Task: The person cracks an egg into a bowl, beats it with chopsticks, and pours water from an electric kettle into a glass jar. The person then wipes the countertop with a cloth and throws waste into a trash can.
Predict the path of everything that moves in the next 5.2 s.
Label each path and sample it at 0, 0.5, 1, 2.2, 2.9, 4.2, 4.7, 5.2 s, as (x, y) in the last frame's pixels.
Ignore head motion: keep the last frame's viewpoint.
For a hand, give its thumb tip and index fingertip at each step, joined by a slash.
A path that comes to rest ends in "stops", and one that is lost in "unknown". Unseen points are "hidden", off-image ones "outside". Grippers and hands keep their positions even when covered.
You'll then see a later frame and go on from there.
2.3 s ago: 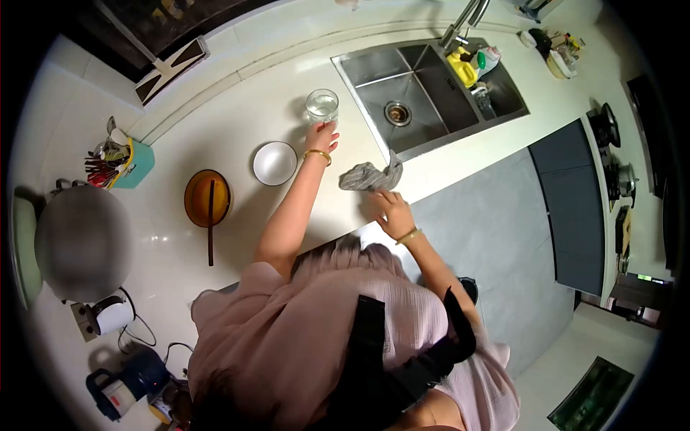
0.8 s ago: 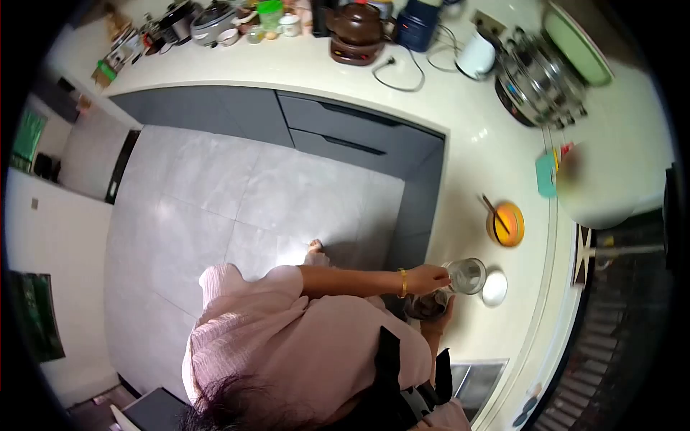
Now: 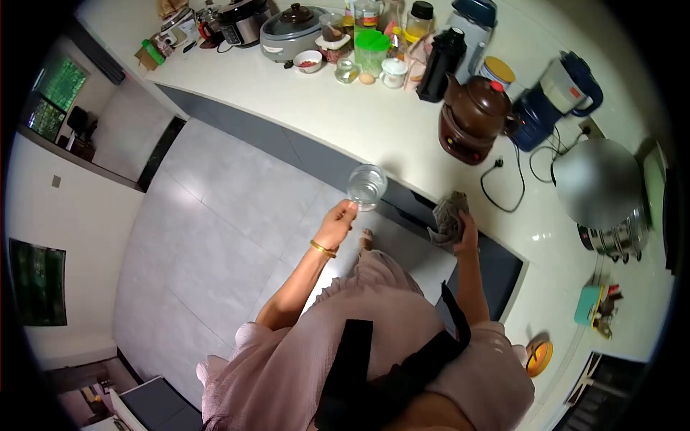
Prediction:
clear glass mug: (367, 185) (306, 80) (300, 48) (332, 45) (342, 57) hidden hidden hidden
grey striped cloth: (448, 219) (438, 166) (438, 166) (438, 166) (410, 157) (484, 408) outside (509, 389)
small white bowl: (507, 402) (507, 402) (507, 402) (507, 402) (507, 402) (507, 402) (503, 400) (514, 390)
left hand: (357, 205)/(357, 217) (303, 108)/(307, 117) (301, 75)/(302, 83) (321, 64)/(322, 69) (373, 107)/(376, 113) (502, 381)/(499, 380) (496, 395)/(496, 391) (503, 383)/(503, 374)
right hand: (463, 211)/(456, 204) (424, 125)/(432, 124) (335, 77)/(357, 65) (383, 109)/(394, 104) (424, 153)/(417, 163) (479, 390)/(487, 400) outside (503, 385)/(510, 381)

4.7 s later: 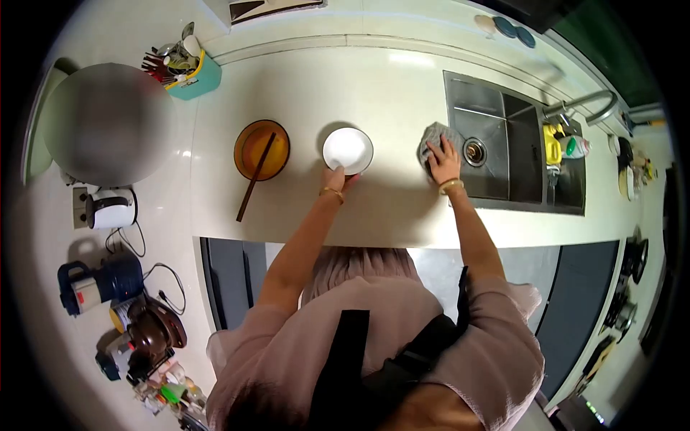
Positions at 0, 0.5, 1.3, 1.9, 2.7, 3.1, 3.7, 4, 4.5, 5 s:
grey striped cloth: (436, 145) (331, 147) (472, 225) (518, 233) (571, 288) (535, 334) (586, 323) (578, 334) (553, 306) (557, 283)
small white bowl: (347, 151) (304, 194) (318, 162) (333, 168) stops
left hand: (345, 166)/(344, 161) (305, 216)/(300, 208) (323, 170)/(327, 170) (443, 193)/(445, 199) (575, 214)/(575, 214) (601, 242)/(600, 242) (609, 283)/(608, 281) (609, 298)/(607, 298) (588, 328)/(587, 328) (572, 341)/(570, 340)
right hand: (429, 156)/(429, 142) (322, 177)/(314, 164) (448, 237)/(457, 221) (498, 248)/(507, 230) (573, 293)/(571, 293) (538, 331)/(533, 333) (585, 328)/(583, 325) (578, 335)/(575, 336) (553, 307)/(548, 308) (556, 284)/(550, 281)

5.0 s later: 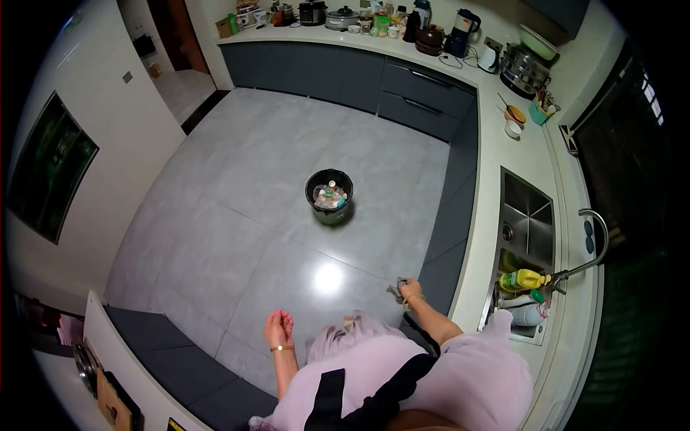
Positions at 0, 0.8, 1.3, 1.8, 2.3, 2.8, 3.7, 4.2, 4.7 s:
grey striped cloth: (399, 291) (390, 293) (396, 308) (403, 324) (385, 295) (368, 294) (395, 306) (326, 295) (372, 273)
left hand: (277, 310)/(279, 309) (263, 311)/(265, 310) (268, 304)/(271, 302) (279, 299)/(282, 298) (257, 309)/(260, 307) (244, 338)/(246, 338) (270, 305)/(273, 303) (307, 282)/(321, 284) (358, 261)/(359, 263)
right hand: (401, 286)/(404, 281) (394, 290)/(394, 284) (398, 304)/(403, 298) (409, 320)/(414, 313) (383, 291)/(386, 285) (359, 300)/(366, 291) (397, 300)/(403, 295) (334, 294)/(328, 284) (388, 283)/(388, 264)

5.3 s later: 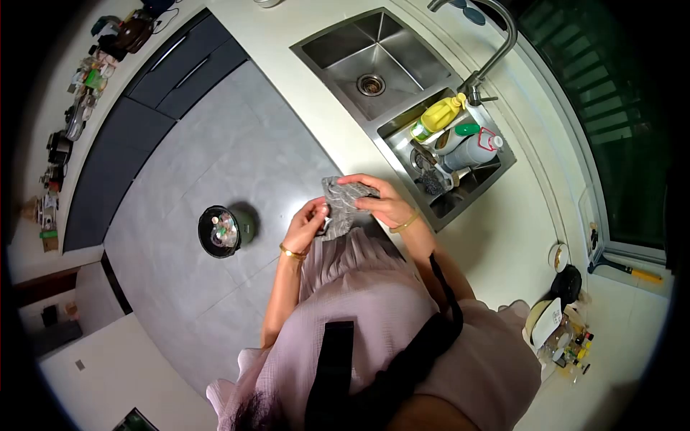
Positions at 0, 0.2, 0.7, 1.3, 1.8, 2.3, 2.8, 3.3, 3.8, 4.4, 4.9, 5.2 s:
grey striped cloth: (344, 204) (350, 182) (337, 84) (496, 24) (488, 22) stops
metal sink strainer basket: (371, 84) (371, 84) (371, 84) (371, 84) (371, 84) (372, 86) (372, 83) (379, 95) hidden hidden (255, 167) (178, 207)
green trash can with black liner: (224, 231) (224, 231) (224, 231) (224, 231) (224, 231) (224, 231) (224, 231) (224, 231) (224, 231) (213, 232) (191, 243) (184, 241)
left hand: (325, 209)/(328, 202) (331, 189)/(334, 191) (296, 89)/(306, 88) (290, 98)/(298, 100) (289, 123)/(293, 127) (268, 160)/(272, 163) (258, 146)/(262, 149) (251, 209)/(255, 207) (235, 244)/(248, 246) (224, 252)/(228, 253) (194, 278)/(196, 276) (186, 279)/(187, 278)
right hand: (356, 205)/(344, 182) (367, 177)/(355, 154) (353, 60)/(351, 48) (498, 26)/(506, 22) (425, 72)/(427, 71) (361, 92)/(374, 89) (371, 85)/(377, 85) (380, 102)/(385, 99) (401, 106)/(401, 102) (372, 124)/(374, 120) (257, 173)/(257, 168) (188, 217)/(186, 211)

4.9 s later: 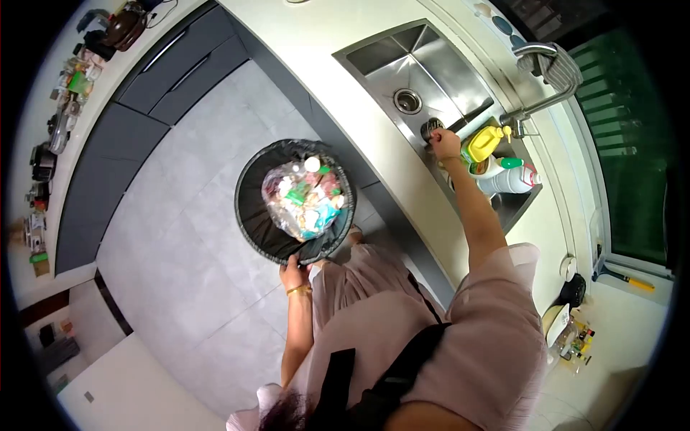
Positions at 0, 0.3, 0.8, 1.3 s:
metal sink strainer basket: (432, 130) (409, 135) (314, 212) (325, 224)
green trash can with black liner: (295, 201) (309, 195) (309, 201) (302, 212)
left hand: (294, 253)/(292, 250) (301, 254)/(297, 253) (306, 265)/(298, 264) (300, 272)/(292, 271)
right hand: (432, 138)/(433, 133) (419, 154)/(419, 144) (332, 211)/(322, 206) (335, 207)/(337, 212)

